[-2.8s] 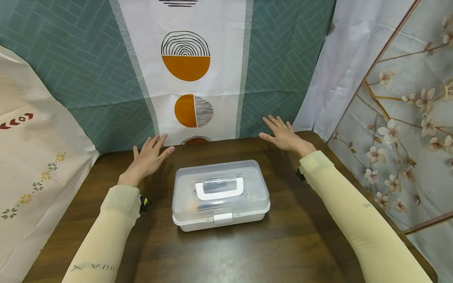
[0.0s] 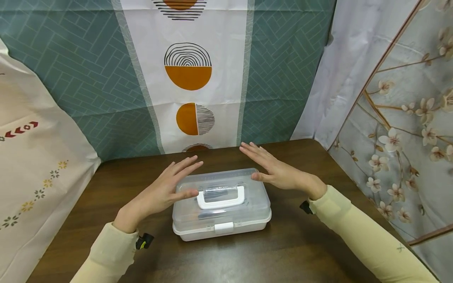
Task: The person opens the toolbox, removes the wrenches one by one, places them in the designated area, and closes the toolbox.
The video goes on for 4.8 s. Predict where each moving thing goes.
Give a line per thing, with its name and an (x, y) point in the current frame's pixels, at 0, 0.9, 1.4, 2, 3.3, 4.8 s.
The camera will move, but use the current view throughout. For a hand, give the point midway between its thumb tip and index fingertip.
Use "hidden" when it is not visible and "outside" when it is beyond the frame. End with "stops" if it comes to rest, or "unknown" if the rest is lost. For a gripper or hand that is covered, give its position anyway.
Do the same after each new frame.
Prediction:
left hand: (197, 178) (204, 198) (202, 204) (206, 211) (224, 223) (234, 238)
right hand: (243, 162) (239, 179) (237, 192) (237, 205) (237, 212) (237, 212)

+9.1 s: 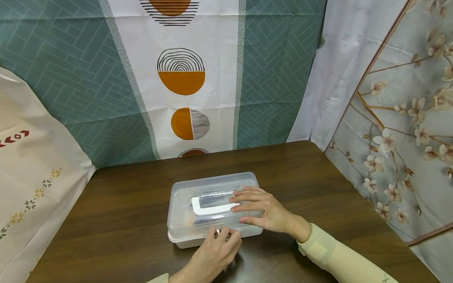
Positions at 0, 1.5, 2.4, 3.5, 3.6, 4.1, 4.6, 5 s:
left hand: (229, 240) (226, 243) (226, 243) (225, 244) (225, 244) (226, 247) (226, 251) (226, 252)

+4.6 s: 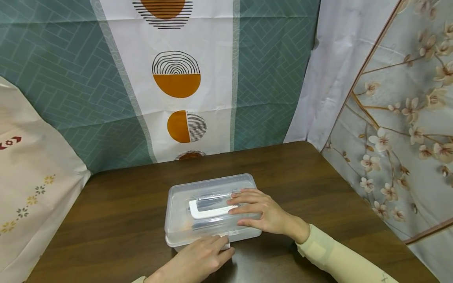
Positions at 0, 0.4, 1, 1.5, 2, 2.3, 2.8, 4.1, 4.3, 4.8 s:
left hand: (224, 255) (224, 255) (226, 260) (227, 263) (228, 268) (226, 267) (226, 265) (217, 233) (212, 230) (198, 226)

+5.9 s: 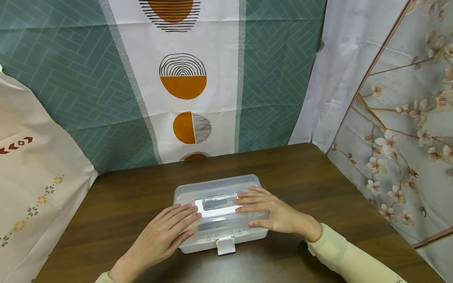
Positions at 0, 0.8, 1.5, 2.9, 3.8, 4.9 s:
left hand: (194, 224) (191, 215) (192, 218) (188, 217) (187, 211) (186, 209)
right hand: (240, 219) (240, 209) (240, 202) (251, 193) (263, 175) (257, 191)

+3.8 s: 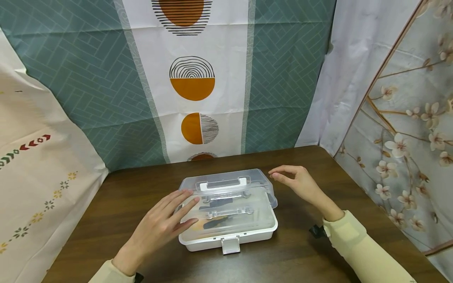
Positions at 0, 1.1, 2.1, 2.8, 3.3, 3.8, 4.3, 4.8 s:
left hand: (195, 209) (193, 207) (193, 199) (192, 193) (192, 193) (192, 190) (191, 180) (189, 175)
right hand: (270, 176) (263, 192) (260, 190) (261, 190) (261, 187) (261, 189) (262, 193) (262, 193)

